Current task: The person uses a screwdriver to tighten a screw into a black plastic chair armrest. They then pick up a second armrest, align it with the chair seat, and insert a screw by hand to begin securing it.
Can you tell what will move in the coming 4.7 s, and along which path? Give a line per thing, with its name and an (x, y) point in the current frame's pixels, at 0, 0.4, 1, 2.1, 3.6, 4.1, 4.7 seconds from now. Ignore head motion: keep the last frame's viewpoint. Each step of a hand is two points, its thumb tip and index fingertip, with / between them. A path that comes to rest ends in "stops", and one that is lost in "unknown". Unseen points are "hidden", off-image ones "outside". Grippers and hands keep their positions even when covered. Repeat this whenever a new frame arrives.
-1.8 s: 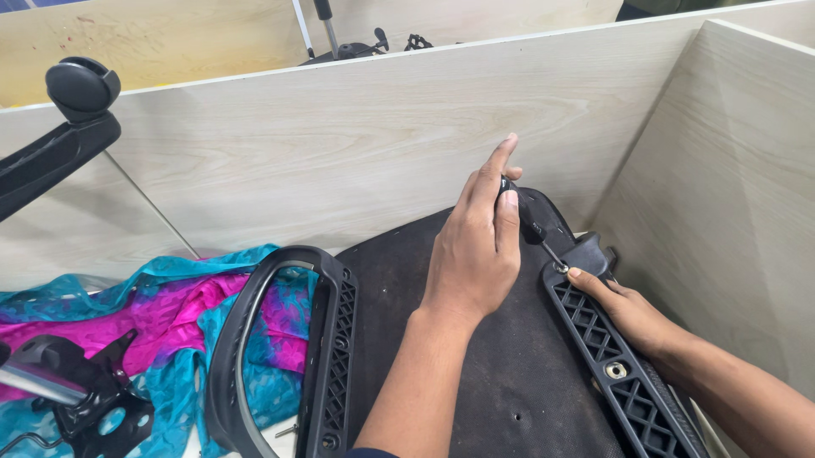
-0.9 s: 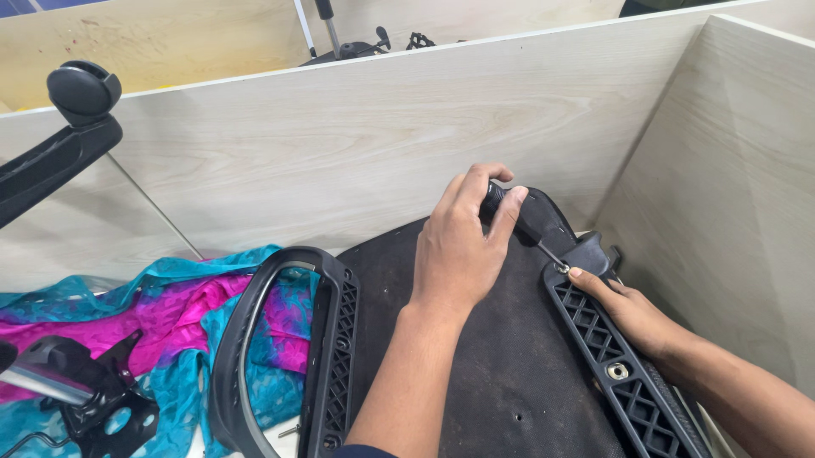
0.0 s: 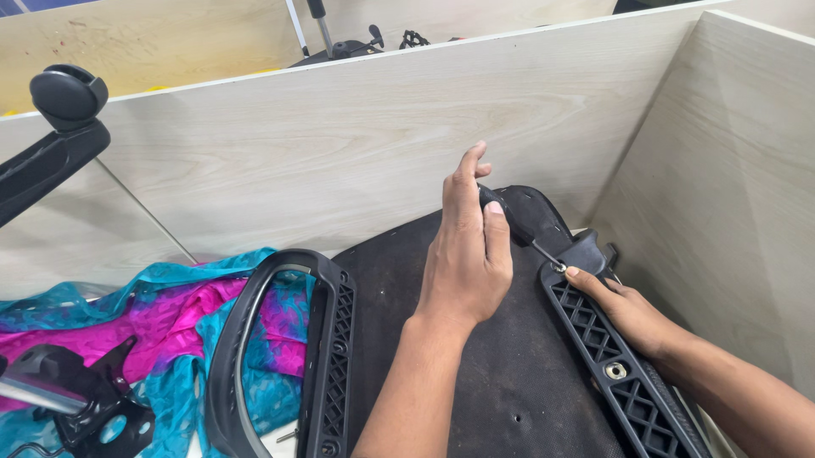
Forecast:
left hand: (500, 195)/(477, 134) (506, 200)/(482, 171) (502, 199)/(484, 155) (508, 195)/(492, 163) (501, 208)/(479, 205) (507, 193)/(495, 160) (512, 199)/(497, 144)

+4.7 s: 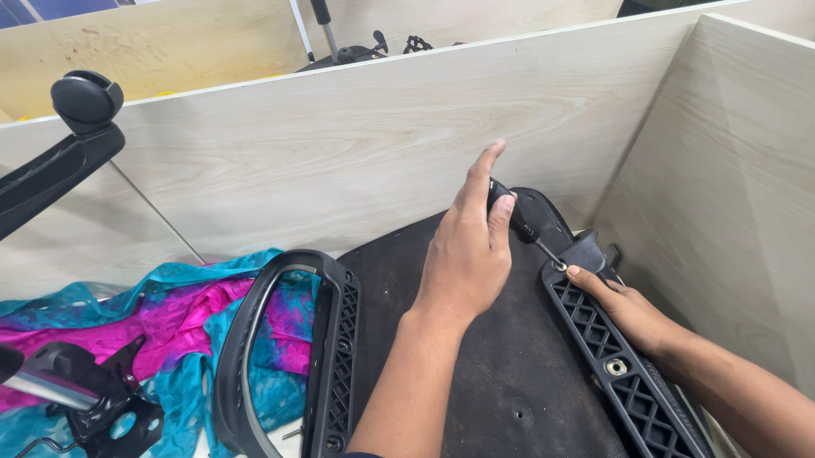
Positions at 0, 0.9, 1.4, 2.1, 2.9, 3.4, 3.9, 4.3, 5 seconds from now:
left hand: (509, 196)/(494, 143) (521, 195)/(515, 173) (499, 205)/(486, 142) (517, 189)/(497, 141) (512, 194)/(489, 190) (505, 195)/(488, 173) (502, 188)/(488, 141) (499, 195)/(468, 128) (491, 197)/(468, 129)

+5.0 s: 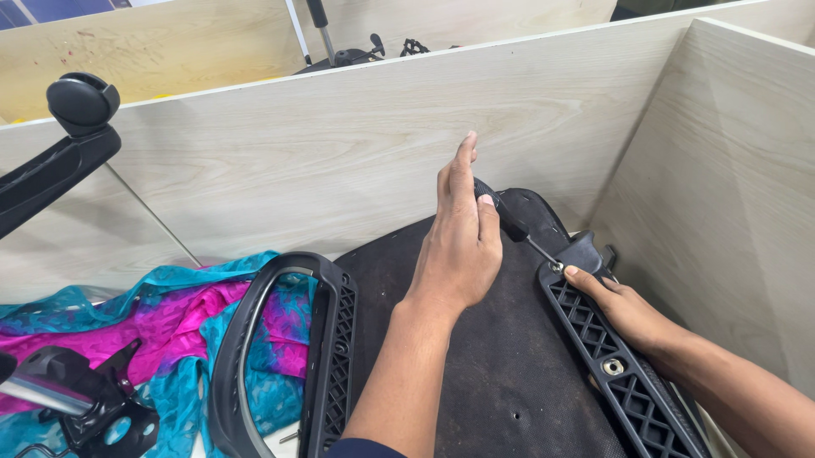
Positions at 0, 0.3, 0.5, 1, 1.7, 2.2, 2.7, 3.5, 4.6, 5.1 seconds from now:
left hand: (488, 196)/(464, 129) (506, 188)/(491, 151) (509, 197)/(484, 157) (508, 186)/(497, 180) (511, 198)/(492, 195) (485, 201)/(475, 178) (488, 191)/(464, 138) (490, 200)/(478, 167) (488, 213)/(468, 147) (503, 198)/(471, 162)

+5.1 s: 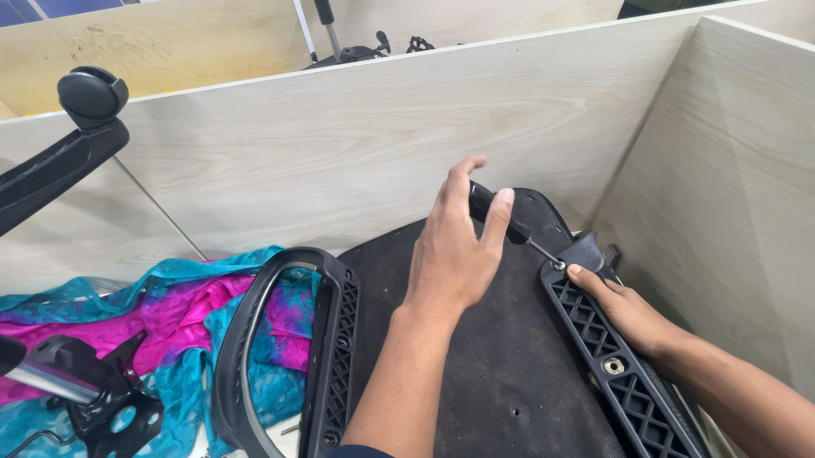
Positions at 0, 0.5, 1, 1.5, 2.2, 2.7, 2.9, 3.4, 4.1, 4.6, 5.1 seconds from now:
black-handled screwdriver: (516, 230) (517, 223) (524, 223) (520, 224) (521, 224) (517, 225) (517, 224) (523, 224) (515, 230) (483, 221) (459, 269)
left hand: (506, 194)/(475, 158) (504, 190)/(486, 176) (516, 189)/(516, 153) (494, 198)/(488, 144) (498, 195)/(498, 159) (495, 197)/(470, 141) (490, 201)/(472, 144) (518, 188)/(503, 172) (512, 191)/(496, 205) (443, 178)/(443, 195) (467, 178)/(469, 179)

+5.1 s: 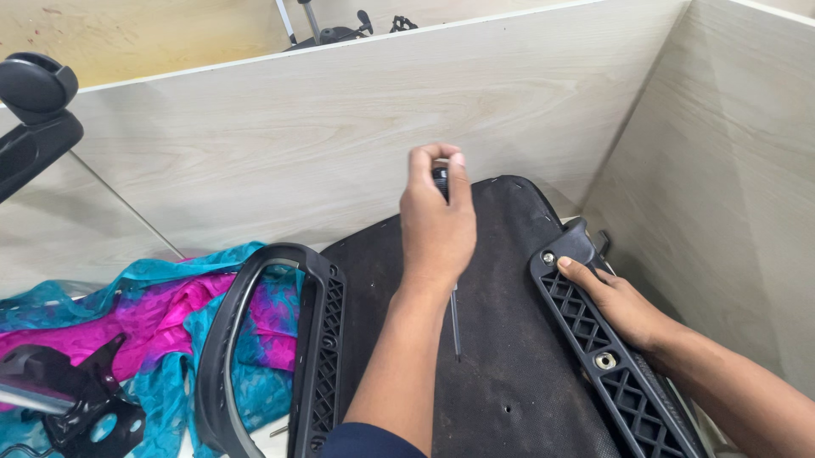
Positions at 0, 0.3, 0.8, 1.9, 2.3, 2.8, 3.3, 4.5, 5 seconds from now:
black-handled screwdriver: (450, 261) (500, 265) (475, 313) (482, 312) (482, 302) (485, 312) (485, 314) (528, 276) (530, 273)
left hand: (459, 165)/(460, 166) (548, 245)/(541, 231) (553, 266)/(550, 253) (550, 258)/(547, 252) (559, 255)/(556, 247) (556, 256)/(550, 242) (557, 255)/(546, 238) (556, 257)/(549, 258) (559, 250)/(542, 258)
right hand: (563, 263)/(578, 283) (565, 261)/(566, 287) (567, 259)/(564, 283) (568, 257)/(561, 282) (569, 257)/(559, 276) (568, 257)/(562, 280) (569, 257)/(564, 282) (568, 257)/(562, 280) (570, 254)/(567, 275)

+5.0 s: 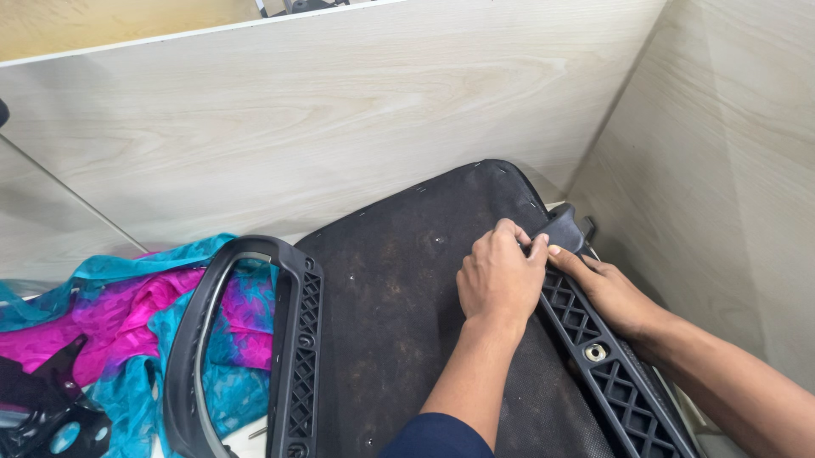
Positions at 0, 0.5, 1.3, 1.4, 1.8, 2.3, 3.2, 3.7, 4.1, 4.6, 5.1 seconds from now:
black-handled screwdriver: (512, 263) (511, 265) (506, 254) (507, 254) (506, 258) (504, 262) (480, 293) (476, 308) (460, 334) (456, 432) outside
black plastic loop armrest: (596, 347) (598, 345) (595, 346) (596, 346) (596, 347) (593, 351) (595, 353) (595, 361) (588, 376) (588, 394) (588, 394)
small silver screw: (538, 245) (541, 242) hidden hidden hidden hidden hidden hidden hidden (448, 318) (384, 342)
left hand: (541, 240)/(524, 248) (540, 247)/(530, 241) (542, 234)/(523, 248) (542, 233)/(525, 249) (549, 236)/(525, 248) (538, 230)/(520, 252) (507, 266)/(499, 287) (504, 285)/(495, 295) (478, 314)/(474, 315) (453, 323)/(446, 315) (386, 346)/(382, 327)
right hand: (552, 244)/(548, 264) (555, 243)/(545, 265) (553, 244)/(547, 263) (553, 244)/(546, 261) (554, 245)/(549, 267) (549, 250)/(545, 271) (580, 247)/(546, 297) (571, 289)/(561, 305) (584, 314)/(570, 318) (579, 344)/(574, 332) (487, 380)/(483, 364)

